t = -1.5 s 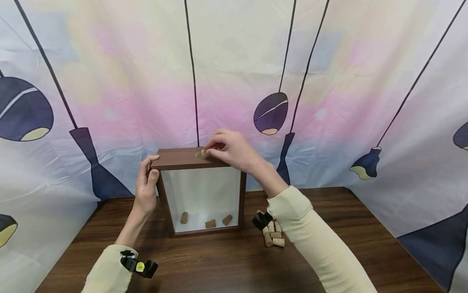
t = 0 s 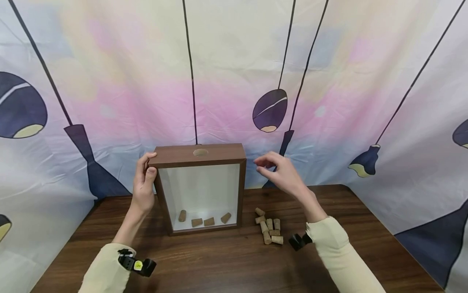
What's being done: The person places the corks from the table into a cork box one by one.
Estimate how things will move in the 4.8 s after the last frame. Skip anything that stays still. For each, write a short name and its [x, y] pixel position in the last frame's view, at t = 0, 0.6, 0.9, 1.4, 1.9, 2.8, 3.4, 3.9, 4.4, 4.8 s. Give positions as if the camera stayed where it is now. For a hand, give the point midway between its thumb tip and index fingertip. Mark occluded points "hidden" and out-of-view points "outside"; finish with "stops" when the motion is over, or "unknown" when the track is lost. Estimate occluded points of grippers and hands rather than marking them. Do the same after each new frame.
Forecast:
brown cork: [260, 212] [260, 212] [260, 212] [259, 211] [259, 210] [263, 186] [264, 163] [259, 149] [240, 140] [220, 140]
right hand: [249, 167] [251, 194] [253, 203] [253, 209] [255, 208] [259, 185] [258, 160] [254, 147] [234, 139] [213, 139]

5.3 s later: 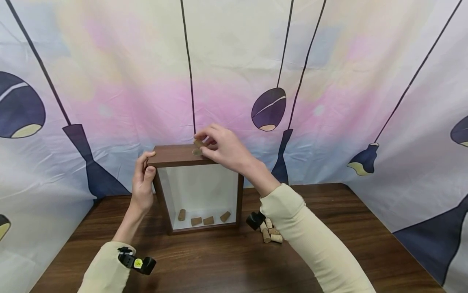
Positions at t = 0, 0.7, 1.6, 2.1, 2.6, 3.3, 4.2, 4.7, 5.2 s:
brown cork: [199, 144] [183, 221] stops
tan cork: [276, 222] [276, 222] [276, 222] [276, 222] [276, 222] [276, 221] [277, 207] [276, 190] [273, 171]
right hand: [192, 144] [224, 144] [258, 173] [267, 192] [270, 208] [270, 221] [273, 207] [272, 191] [268, 172]

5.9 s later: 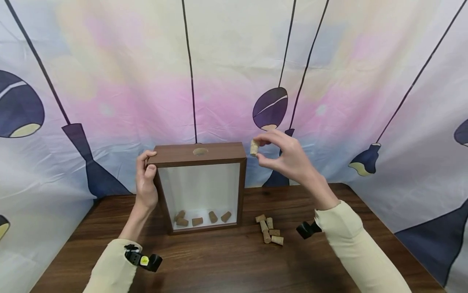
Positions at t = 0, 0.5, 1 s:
tan cork: [254, 148] [233, 140] [208, 139]
right hand: [251, 148] [228, 140] [202, 139]

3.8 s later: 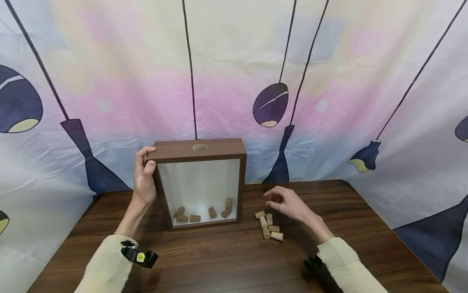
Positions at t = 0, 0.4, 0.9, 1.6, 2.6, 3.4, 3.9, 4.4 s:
pale cork: [269, 219] [269, 219] [269, 219] [270, 216] [271, 184] [262, 153] [246, 140] [219, 137]
right hand: [260, 201] [262, 211] [264, 216] [264, 216] [268, 184] [259, 154] [243, 141] [216, 138]

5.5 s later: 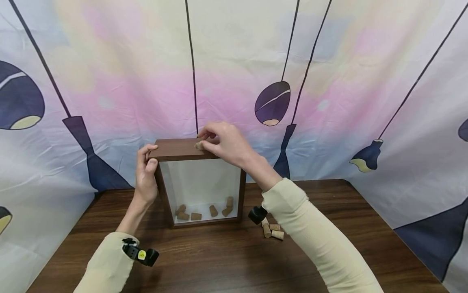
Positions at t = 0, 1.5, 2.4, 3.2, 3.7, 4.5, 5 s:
pale cork: [200, 146] [201, 206] stops
tan cork: hidden [260, 213] [260, 213] [261, 213] [262, 212] [265, 184] [264, 165]
right hand: [193, 141] [253, 171] [256, 197] [257, 211] [258, 210] [262, 183] [262, 164]

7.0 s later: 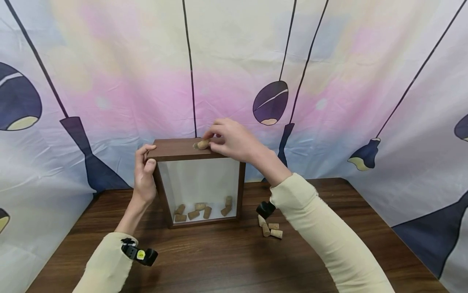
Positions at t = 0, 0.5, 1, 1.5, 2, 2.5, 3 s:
tan cork: [203, 144] [190, 206] stops
right hand: [201, 142] [201, 140] [227, 143] [246, 152] [249, 174] [252, 190] [254, 207]

